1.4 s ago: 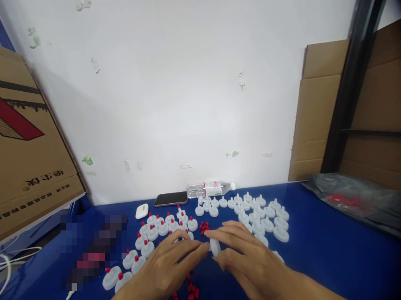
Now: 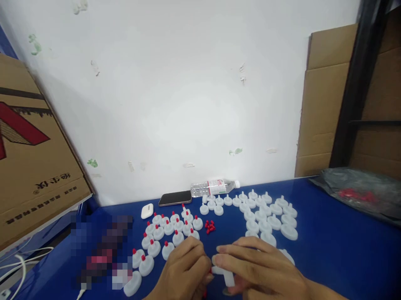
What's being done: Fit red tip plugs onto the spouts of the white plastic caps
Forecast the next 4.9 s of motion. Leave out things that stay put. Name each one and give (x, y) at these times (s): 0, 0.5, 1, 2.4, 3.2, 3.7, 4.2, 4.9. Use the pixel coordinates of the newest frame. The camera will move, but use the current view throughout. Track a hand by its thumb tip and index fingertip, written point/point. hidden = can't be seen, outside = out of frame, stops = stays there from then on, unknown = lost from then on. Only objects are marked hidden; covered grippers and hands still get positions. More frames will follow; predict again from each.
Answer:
white plastic spout cap: (226, 274) (220, 268) (214, 263) (201, 245) (197, 236) stops
white plastic spout cap: (252, 236) (252, 236) (252, 236) (252, 236) (249, 239) (239, 233) (237, 226) (229, 229)
red tip plug: (211, 270) hidden hidden (197, 238) (195, 231) stops
left hand: (209, 271)/(211, 282) (212, 285)/(210, 289) (208, 264)/(203, 283) (195, 238)/(195, 245) (191, 255)/(189, 270) (195, 250)/(192, 265) (203, 241)/(193, 261) (206, 244)/(210, 242)

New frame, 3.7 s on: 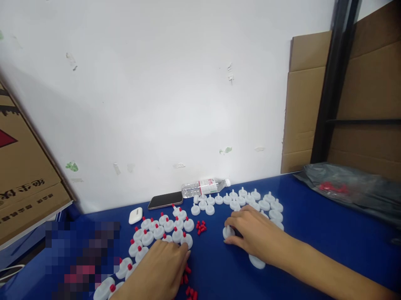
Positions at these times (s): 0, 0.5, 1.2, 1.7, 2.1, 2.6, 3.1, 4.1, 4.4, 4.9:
white plastic spout cap: (229, 232) (227, 225) (217, 230) (216, 251) (215, 252) (214, 257) (214, 262) (197, 258) (193, 254) (190, 251)
red tip plug: hidden hidden hidden (202, 252) (201, 252) (203, 255) (205, 259) (193, 249) hidden hidden
left hand: (185, 253)/(183, 269) (193, 244)/(183, 266) (195, 248)/(199, 244) (199, 257)/(206, 256) (200, 258)/(206, 248) (200, 255)/(206, 261) (204, 262)/(212, 261) (193, 252)/(194, 260) (188, 248)/(191, 257) (183, 241)/(192, 242)
right hand: (230, 238)/(231, 232) (229, 228)/(223, 225) (219, 234)/(209, 223) (213, 260)/(210, 246) (211, 267)/(206, 247) (216, 267)/(205, 245) (212, 271)/(200, 249) (230, 240)/(233, 243) (224, 242)/(229, 244) (227, 245)/(229, 244)

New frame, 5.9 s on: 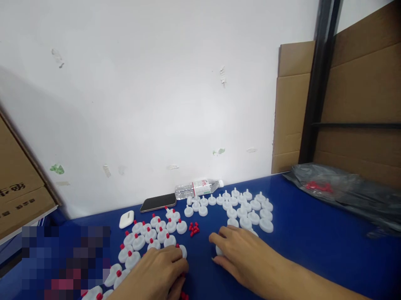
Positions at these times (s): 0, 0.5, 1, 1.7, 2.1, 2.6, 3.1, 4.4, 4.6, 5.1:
white plastic spout cap: (220, 250) (216, 253) (215, 255) (209, 256) (208, 257) (208, 259) (199, 272) (207, 266) (207, 267) (194, 249)
red tip plug: hidden hidden hidden (193, 256) hidden hidden hidden hidden hidden (184, 248)
left hand: (176, 276)/(181, 286) (174, 271)/(183, 272) (178, 264)/(184, 269) (186, 258)/(199, 247) (186, 260)/(195, 265) (188, 260)/(199, 258) (198, 266)/(190, 280) (198, 269)/(196, 290) (199, 267)/(196, 290) (184, 249)/(182, 264)
right hand: (220, 256)/(217, 249) (215, 262)/(209, 256) (218, 261)/(206, 255) (210, 275)/(198, 253) (213, 275)/(199, 247) (209, 274)/(193, 247) (204, 275)/(193, 269) (215, 266)/(189, 282) (211, 278)/(187, 287) (206, 259)/(191, 245)

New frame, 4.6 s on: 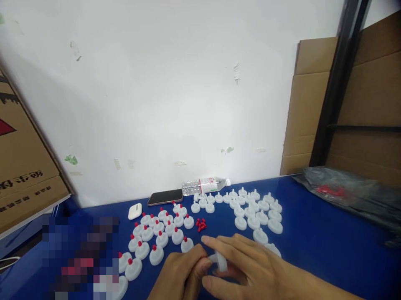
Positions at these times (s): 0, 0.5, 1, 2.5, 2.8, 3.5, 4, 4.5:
white plastic spout cap: (220, 261) (204, 243) (201, 252) stops
white plastic spout cap: (241, 223) (241, 223) hidden (222, 242) (223, 243) (218, 245) (218, 251) (218, 251)
red tip plug: hidden hidden hidden hidden hidden (187, 248) (196, 239) (209, 249)
left hand: (211, 261)/(207, 282) (194, 243)/(192, 257) (182, 245)/(184, 254) (181, 245)/(180, 257) (183, 264)/(187, 267) (187, 250)/(191, 256) (196, 242)/(204, 236) (205, 253)/(213, 252)
right hand: (222, 272)/(200, 278) (215, 253)/(201, 239) (235, 225)/(233, 221) (223, 246)/(207, 229) (223, 248)/(208, 233) (219, 262)/(203, 231) stops

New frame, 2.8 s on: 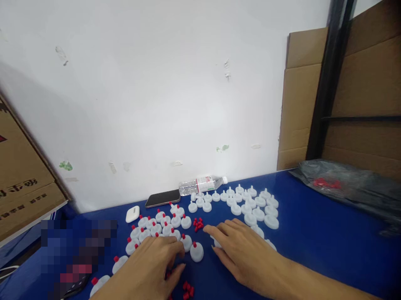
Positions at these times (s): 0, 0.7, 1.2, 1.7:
white plastic spout cap: (218, 242) (212, 245) (211, 250) (211, 250)
red tip plug: hidden (183, 249) (192, 239) (205, 249)
left hand: (179, 265)/(183, 268) (182, 251)/(186, 257) (189, 242)/(197, 236) (199, 253)/(207, 252)
right hand: (218, 247)/(204, 233) (215, 261)/(197, 231) stops

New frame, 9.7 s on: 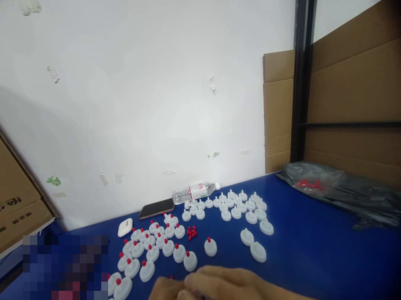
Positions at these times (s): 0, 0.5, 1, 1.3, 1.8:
white plastic spout cap: hidden (205, 232) (219, 220) (222, 229) (223, 229)
red tip plug: hidden (196, 231) (213, 213) (217, 217) (222, 222)

